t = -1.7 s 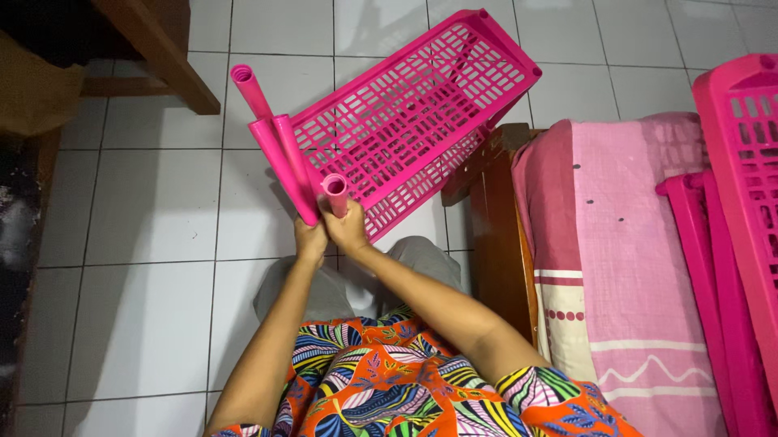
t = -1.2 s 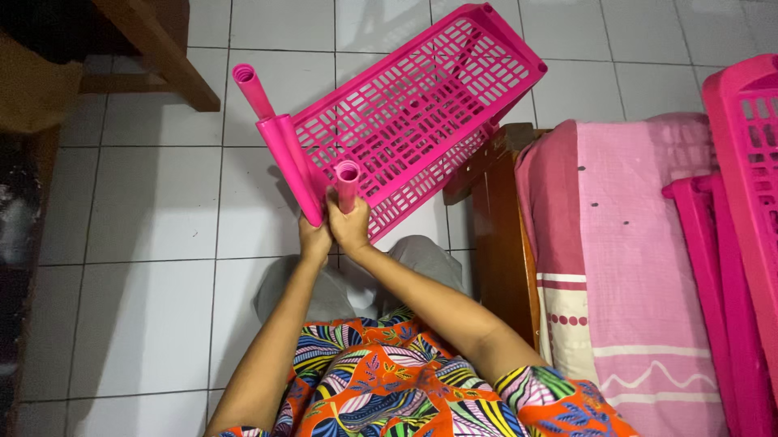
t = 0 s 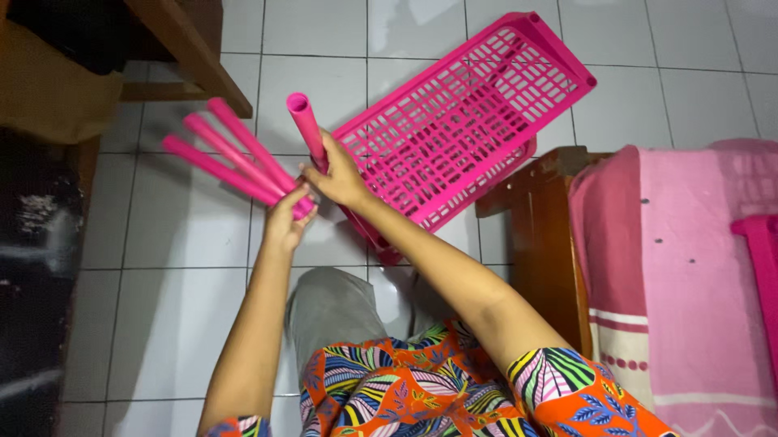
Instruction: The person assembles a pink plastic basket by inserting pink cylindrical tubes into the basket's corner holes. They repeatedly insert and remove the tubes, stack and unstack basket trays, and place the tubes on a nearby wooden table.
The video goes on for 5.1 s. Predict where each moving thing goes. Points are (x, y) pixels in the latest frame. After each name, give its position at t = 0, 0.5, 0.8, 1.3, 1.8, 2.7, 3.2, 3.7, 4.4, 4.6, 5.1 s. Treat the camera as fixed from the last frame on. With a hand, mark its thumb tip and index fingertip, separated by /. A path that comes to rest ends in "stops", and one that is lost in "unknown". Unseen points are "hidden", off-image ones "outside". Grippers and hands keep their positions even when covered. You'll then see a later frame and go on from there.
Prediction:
bunch of pink tubes: (237, 161) (255, 137) (258, 132) (258, 129) (275, 131) (265, 122) (265, 166) outside hidden hidden outside
pink plastic tube: (253, 146) (274, 120) (275, 120) (278, 114) (292, 122) (302, 122) (278, 141) (22, 247) hidden hidden hidden
pink plastic tube: (310, 131) (307, 133) (306, 136) (303, 134) (308, 135) (335, 144) (297, 182) (36, 328) hidden hidden hidden
left hand: (304, 188)/(302, 179) (319, 183)/(307, 167) (313, 181)/(303, 169) (315, 181)/(304, 169) (319, 185)/(309, 175) (320, 184)/(315, 163) (310, 233)/(304, 192) (120, 348)/(136, 284) outside outside outside
right hand: (303, 165)/(311, 127) (288, 153)/(301, 166) (296, 146)/(303, 154) (286, 152)/(291, 157) (296, 164)/(309, 163) (324, 147)/(318, 140) (308, 158)/(289, 137) (44, 309)/(36, 207) outside outside outside

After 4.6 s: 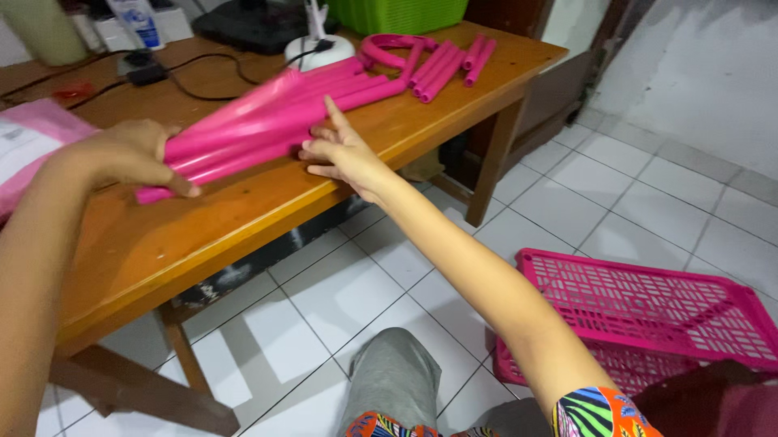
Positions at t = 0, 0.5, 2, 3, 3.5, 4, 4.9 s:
bunch of pink tubes: (243, 136) (200, 151) (200, 158) hidden hidden hidden hidden
pink perforated basket tray: (644, 306) (644, 306) (644, 306) (630, 287) (633, 288) (613, 286) (623, 279)
left hand: (197, 200)/(184, 162) (141, 198)/(144, 150) (359, 197)/(342, 149) (510, 314)/(510, 311) (519, 344)/(521, 331) (490, 347)/(496, 337) (470, 316)/(473, 302)
right hand: (309, 146)/(331, 99) (241, 174)/(232, 138) (353, 192)/(351, 144) (534, 324)/(540, 307) (539, 326)/(535, 306) (520, 324)/(511, 307) (518, 309)/(520, 303)

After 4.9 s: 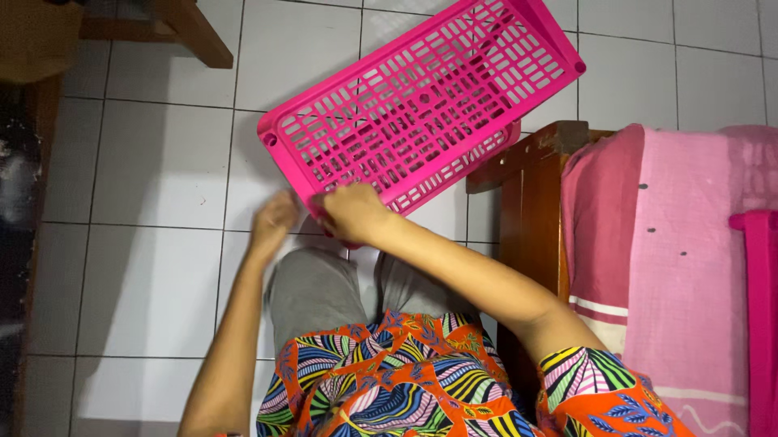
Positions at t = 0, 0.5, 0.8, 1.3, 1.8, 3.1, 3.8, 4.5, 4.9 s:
pink perforated basket tray: (421, 102) (423, 96) (425, 90) (403, 92) (392, 96) (292, 108) (299, 109) (313, 110) (304, 108)
pink perforated basket tray: (432, 177) (432, 177) (432, 177) (397, 163) (388, 177) (318, 193) (326, 193) stops
left hand: (293, 217)/(288, 194) (288, 162)/(276, 136) (283, 155)/(282, 138) (260, 133)/(257, 123) (337, 200)/(312, 167) (386, 184)/(400, 147) (394, 183)/(413, 144) (397, 190)/(409, 149) (422, 109)/(412, 95)
right hand: (320, 220)/(320, 205) (277, 175)/(261, 118) (278, 167)/(266, 127) (376, 129)/(378, 96) (461, 110)/(498, 90) (438, 153)/(477, 123) (440, 186)/(440, 165) (461, 169)/(455, 141) (430, 117)/(435, 79)

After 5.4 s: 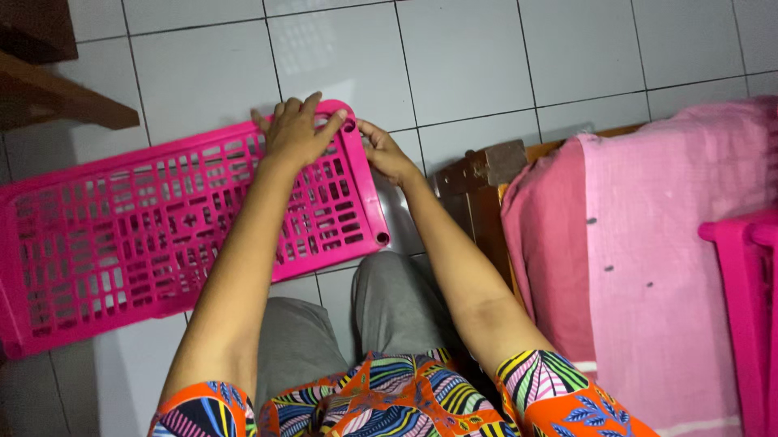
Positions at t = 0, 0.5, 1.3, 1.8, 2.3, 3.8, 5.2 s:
pink perforated basket tray: (188, 226) (194, 220) (190, 218) (179, 228) (178, 249) (245, 209) (270, 213)
left hand: (342, 116)/(316, 97) (358, 120)/(322, 102) (361, 172)/(335, 121) (284, 294)/(290, 224) (258, 299)/(257, 258) (105, 341)/(106, 312) (52, 226)/(59, 219)
right hand: (348, 146)/(344, 119) (346, 147)/(344, 130) (359, 199)/(363, 150) (359, 189)/(359, 141) (363, 198)/(367, 140) (409, 144)/(400, 117) (459, 161)/(452, 117)

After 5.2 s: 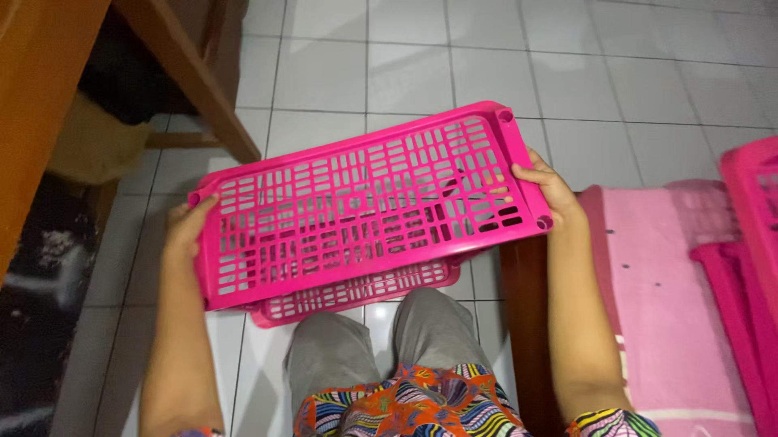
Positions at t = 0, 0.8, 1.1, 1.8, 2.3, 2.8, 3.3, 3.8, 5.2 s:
pink perforated basket tray: (371, 204) (597, 229) outside outside outside outside outside outside hidden
pink perforated basket tray: (355, 291) (355, 291) (355, 291) (355, 291) (355, 291) (355, 291) (355, 291) (355, 291) (306, 247)
pink plastic tube: (473, 251) (473, 251) (473, 251) (473, 251) (473, 251) (473, 251) (473, 251) (473, 251) (413, 246)
left hand: (213, 198)/(212, 199) (297, 141)/(359, 104) (525, 91)/(557, 83) outside outside outside/(743, 253) (479, 226)/(475, 200) (393, 277)/(389, 263) (404, 279)/(402, 252)
right hand: (516, 167)/(510, 146) outside outside outside outside outside (551, 262)/(572, 218) (424, 282)/(432, 244) (403, 249)/(410, 241)

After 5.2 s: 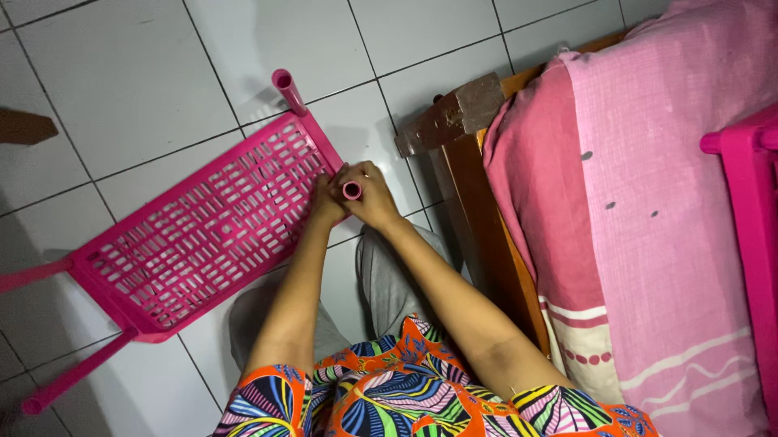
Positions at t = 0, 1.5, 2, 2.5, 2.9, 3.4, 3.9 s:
pink perforated basket tray: (209, 227) (209, 202) (219, 212) (225, 230) (223, 230) (220, 231) (214, 229)
pink plastic tube: (350, 191) (348, 155) (249, 130) (294, 68) (286, 63) stops
pink plastic tube: (289, 92) (289, 92) (289, 92) (306, 96) (307, 101) (306, 101) (319, 98)
left hand: (358, 204)/(346, 168) (352, 175)/(332, 155) (295, 161)/(283, 158) (319, 120)/(306, 111) (302, 106)/(295, 119) (316, 121)/(292, 116) (307, 114)/(293, 114)
right hand: (339, 194)/(344, 182) (326, 161)/(340, 167) (304, 132)/(344, 76) (289, 96)/(301, 100) (289, 93)/(305, 107) (290, 98)/(306, 104) (294, 78)/(306, 101)

